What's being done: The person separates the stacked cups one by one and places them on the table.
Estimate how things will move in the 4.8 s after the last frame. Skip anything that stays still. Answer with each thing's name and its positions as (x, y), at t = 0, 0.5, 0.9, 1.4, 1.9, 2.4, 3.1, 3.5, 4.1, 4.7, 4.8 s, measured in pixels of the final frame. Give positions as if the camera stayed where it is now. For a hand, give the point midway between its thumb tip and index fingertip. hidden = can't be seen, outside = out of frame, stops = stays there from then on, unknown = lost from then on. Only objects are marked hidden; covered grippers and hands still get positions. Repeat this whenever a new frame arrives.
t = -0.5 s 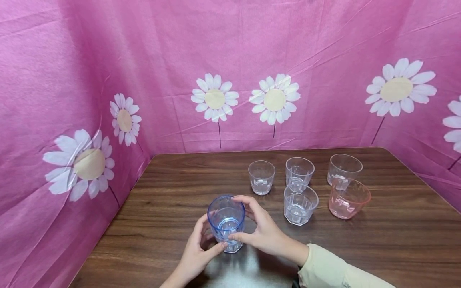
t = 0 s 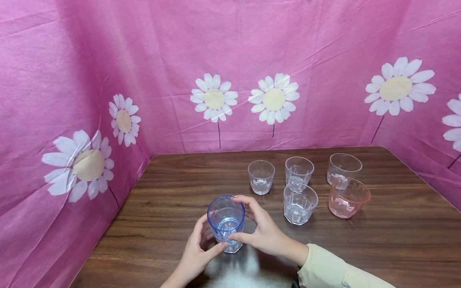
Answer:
blue transparent cup: (227, 218) (227, 218) (228, 214) (235, 202) (250, 191) (255, 196) (256, 208) (256, 211) stops
clear faceted cup: (230, 242) (230, 242) (230, 242) (230, 242) (230, 242) (230, 242) (230, 242) (230, 242) (229, 229) (227, 234) (227, 236)
right hand: (236, 220) (236, 220) (238, 215) (248, 204) (263, 194) (265, 200) (263, 207) (262, 210) (260, 212) (268, 216) (269, 217)

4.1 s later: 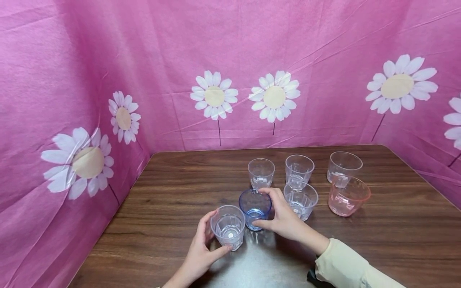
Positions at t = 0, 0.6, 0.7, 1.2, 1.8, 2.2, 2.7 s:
clear faceted cup: (228, 227) (227, 231) (227, 232) (214, 223) (205, 214) (202, 213) hidden
left hand: (228, 232) (228, 235) (227, 235) (212, 223) (204, 214) (203, 212) unknown
right hand: (260, 210) (267, 214) (269, 215) (283, 224) (295, 238) (304, 239) unknown

